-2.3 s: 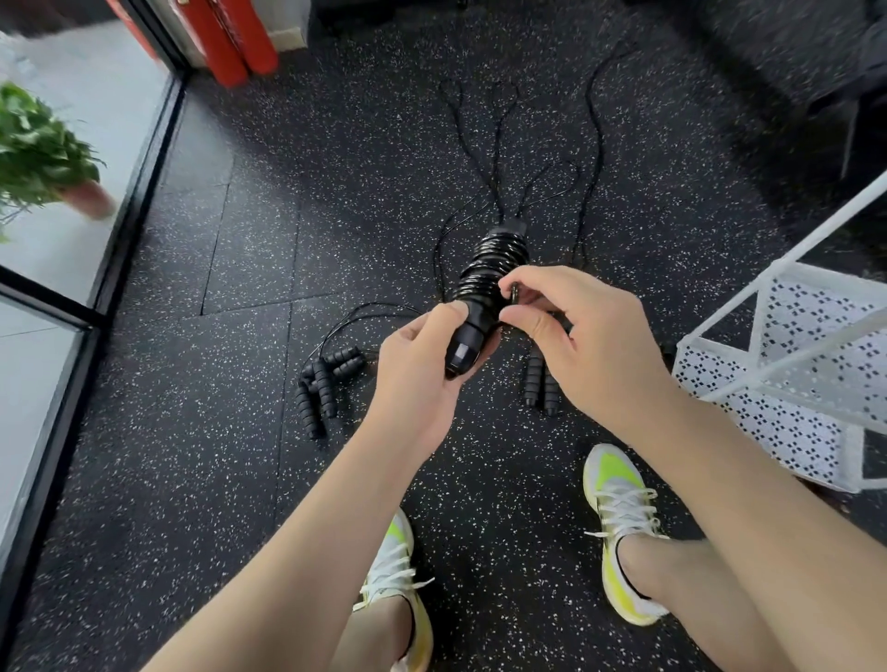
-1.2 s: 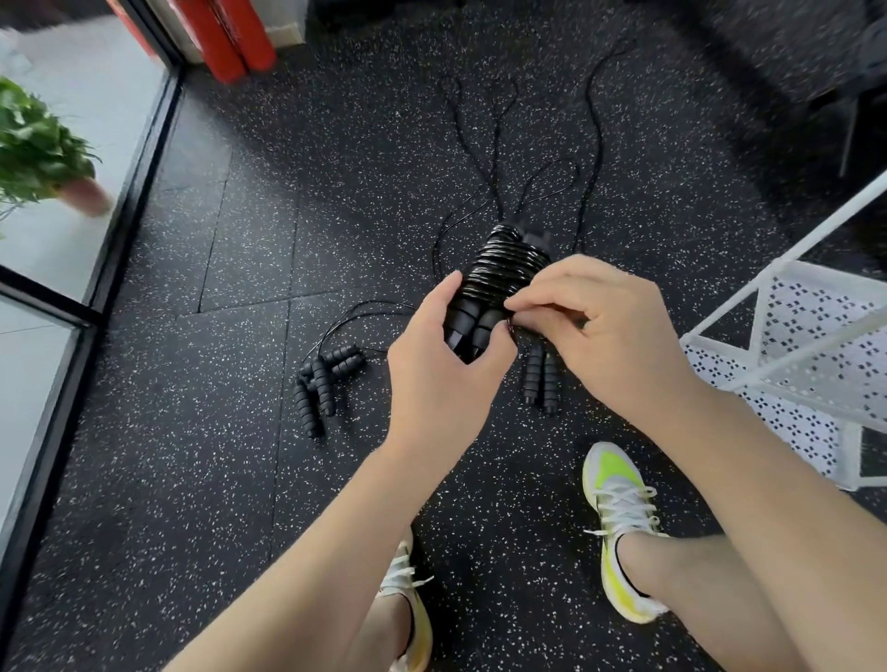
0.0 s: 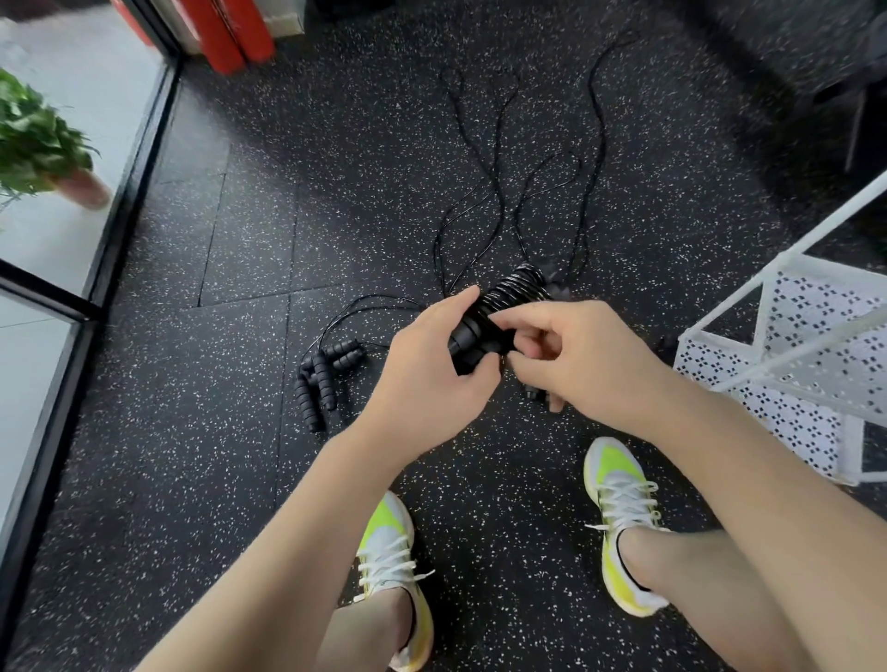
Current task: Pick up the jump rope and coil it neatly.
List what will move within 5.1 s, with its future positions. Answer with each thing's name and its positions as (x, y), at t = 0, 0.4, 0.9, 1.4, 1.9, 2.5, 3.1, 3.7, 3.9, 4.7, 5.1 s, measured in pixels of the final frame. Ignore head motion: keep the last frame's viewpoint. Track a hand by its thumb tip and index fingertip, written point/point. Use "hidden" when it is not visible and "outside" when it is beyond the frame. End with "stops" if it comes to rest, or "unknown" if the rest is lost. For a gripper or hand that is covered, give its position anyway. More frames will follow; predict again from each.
coiled black jump rope: (499, 313) (498, 346) (490, 332) (496, 315) (498, 322) (499, 303) (488, 287) (487, 282) (488, 284) (483, 273) (492, 282)
left hand: (483, 358)/(472, 288) (500, 389)/(495, 312) (483, 364)/(481, 296) (496, 354)/(485, 285) (495, 359)/(488, 295) (489, 349)/(485, 284) (496, 325)/(465, 279) (489, 317)/(464, 275) (496, 318)/(465, 276) (475, 299)/(461, 273) (484, 303)/(466, 279)
right hand: (512, 356)/(484, 320) (508, 386)/(509, 373) (494, 363)/(505, 351) (510, 343)/(518, 332) (510, 359)/(511, 343) (510, 333)/(524, 322) (497, 344)/(502, 310) (503, 323)/(500, 288) (497, 324)/(505, 289) (495, 301)/(493, 269) (504, 303)/(511, 288)

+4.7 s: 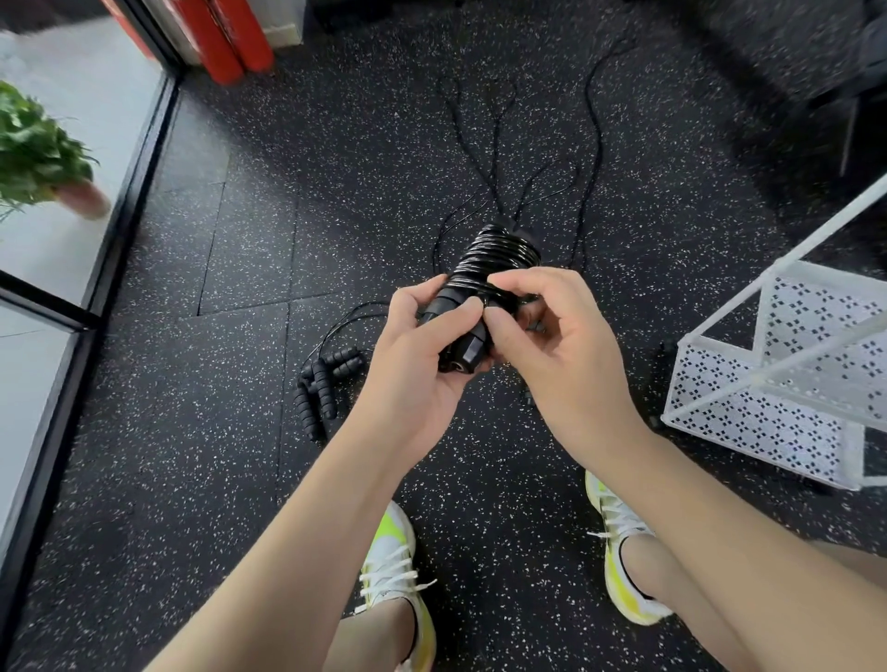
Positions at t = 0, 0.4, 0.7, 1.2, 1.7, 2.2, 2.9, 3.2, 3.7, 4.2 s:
coiled black jump rope: (482, 284) (491, 293) (496, 298) (483, 290) (490, 296) (493, 290) (490, 291) (494, 294) (490, 286) (497, 294)
left hand: (475, 310)/(460, 284) (483, 314)/(465, 290) (504, 317)/(478, 290) (473, 312)/(457, 289) (490, 320)/(467, 293) (486, 313)/(467, 287) (480, 313)/(463, 290) (485, 314)/(469, 290) (475, 308)/(458, 288) (506, 311)/(478, 286)
right hand: (495, 312)/(493, 281) (504, 315)/(510, 299) (512, 310)/(503, 292) (500, 316)/(490, 279) (506, 317)/(500, 296) (508, 313)/(509, 297) (507, 331)/(502, 296) (514, 335)/(515, 303) (503, 310)/(499, 284) (518, 314)/(511, 298)

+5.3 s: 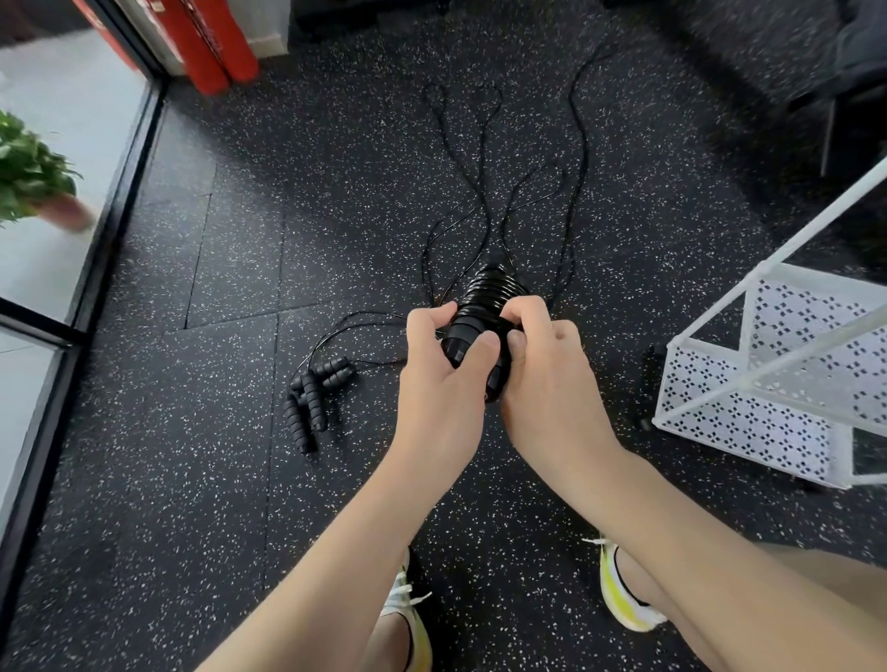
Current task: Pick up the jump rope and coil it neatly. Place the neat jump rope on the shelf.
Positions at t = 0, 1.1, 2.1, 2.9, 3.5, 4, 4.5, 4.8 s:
coiled black jump rope: (484, 319) (474, 307) (505, 275) (597, 274) outside outside outside outside
left hand: (487, 336)/(464, 310) (451, 323)/(443, 301) (473, 300)/(494, 292) (652, 335)/(597, 299) outside outside outside outside
right hand: (511, 328)/(493, 324) (500, 313)/(498, 326) (611, 246)/(581, 265) (680, 251)/(698, 248) outside outside outside outside

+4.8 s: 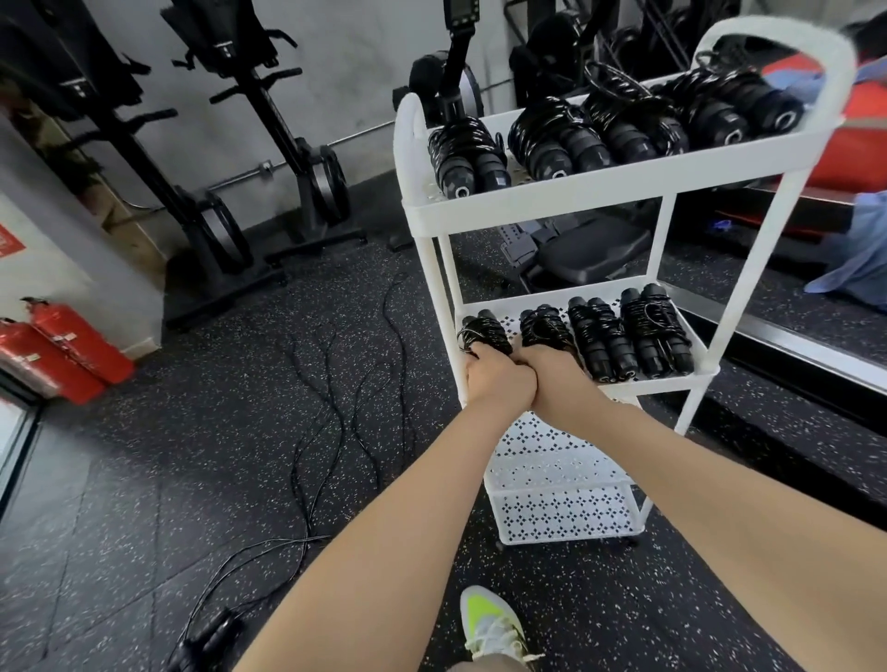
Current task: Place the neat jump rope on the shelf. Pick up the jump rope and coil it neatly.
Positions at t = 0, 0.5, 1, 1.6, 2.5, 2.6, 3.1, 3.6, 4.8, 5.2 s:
black jump rope with foam handles: (392, 556) (392, 556) (392, 556) (392, 556) (400, 538) (395, 528) (337, 497) (262, 545) (202, 562) (207, 569)
left hand: (509, 372)/(482, 354) (423, 463)/(431, 448) (265, 637)/(270, 615) (357, 579)/(356, 566) (365, 566)/(365, 559) (363, 551)/(362, 552) (337, 503)/(338, 518) (280, 564)/(288, 544) (200, 575)/(235, 523) (211, 596)/(247, 550)
right hand: (522, 384)/(514, 387) (436, 483)/(412, 474) (333, 615)/(340, 617) (387, 568)/(402, 566) (388, 566)/(416, 544) (380, 559)/(410, 538) (330, 519)/(350, 513) (232, 616)/(262, 562) (186, 590)/(198, 553) (193, 555)/(222, 560)

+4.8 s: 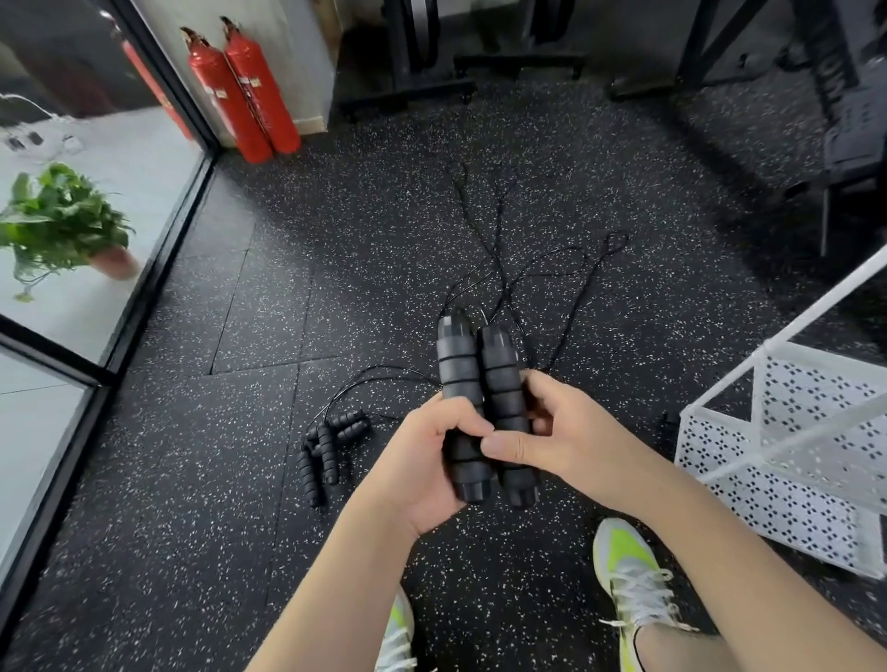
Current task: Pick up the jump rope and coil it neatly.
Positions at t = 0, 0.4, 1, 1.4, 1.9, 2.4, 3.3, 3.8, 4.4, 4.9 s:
black jump rope with foam handles: (485, 409) (488, 419) (457, 391) (425, 381) (383, 367) (473, 379) (499, 425) (479, 422) (459, 394) (448, 409)
left hand: (496, 430)/(533, 379) (498, 459)/(531, 417) (481, 414)/(471, 377) (460, 337)/(464, 342) (406, 332)/(406, 335) (530, 359)/(534, 352) (475, 446)/(476, 418) (474, 444)/(469, 403) (457, 422)/(437, 408) (431, 424)/(422, 412)
right hand: (479, 441)/(479, 395) (501, 403)/(510, 418) (517, 373)/(507, 342) (479, 401)/(466, 358) (466, 425)/(446, 392) (535, 371)/(516, 403) (511, 369)/(546, 419) (532, 396)/(512, 369) (516, 384)/(497, 409) (494, 460)/(492, 457)

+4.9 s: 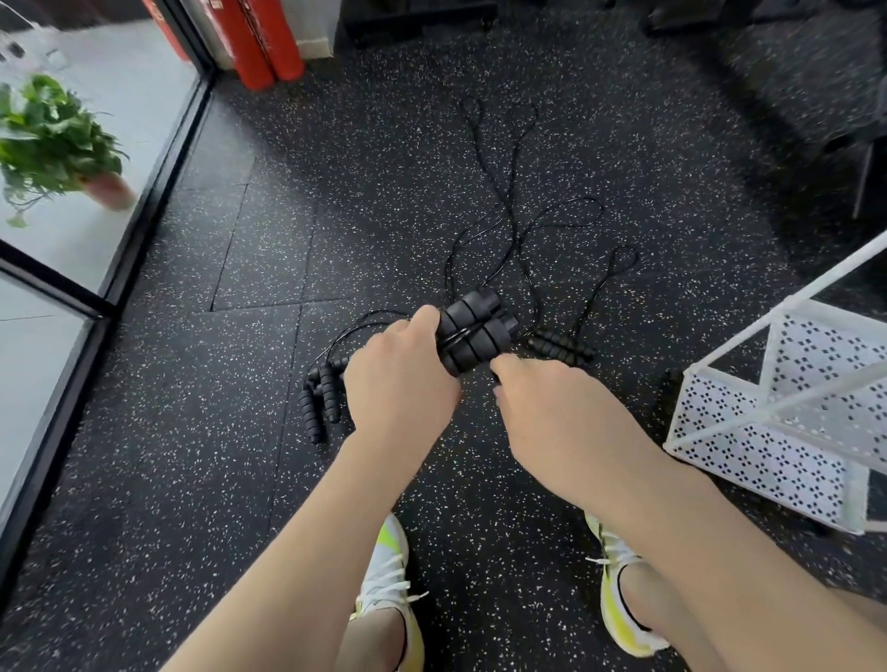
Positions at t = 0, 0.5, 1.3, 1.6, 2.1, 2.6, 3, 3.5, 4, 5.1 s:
black jump rope with foam handles: (457, 339) (506, 408) (487, 333) (451, 312) (469, 373) (516, 399) (508, 347) (475, 324) (471, 353) (508, 313)
left hand: (438, 356)/(431, 342) (474, 416)/(487, 386) (475, 356)/(473, 329) (434, 333)/(427, 314) (450, 384)/(456, 353) (488, 397)/(508, 365) (503, 375)/(505, 322) (452, 347)/(450, 322) (457, 370)/(451, 342) (502, 336)/(492, 296)
right hand: (502, 392)/(501, 389) (533, 398)/(534, 384) (527, 338)/(513, 362) (483, 374)/(479, 400) (491, 385)/(482, 369) (549, 350)/(540, 347) (542, 337)/(524, 346) (501, 374)/(507, 400) (503, 367)/(509, 393) (525, 336)/(521, 369)

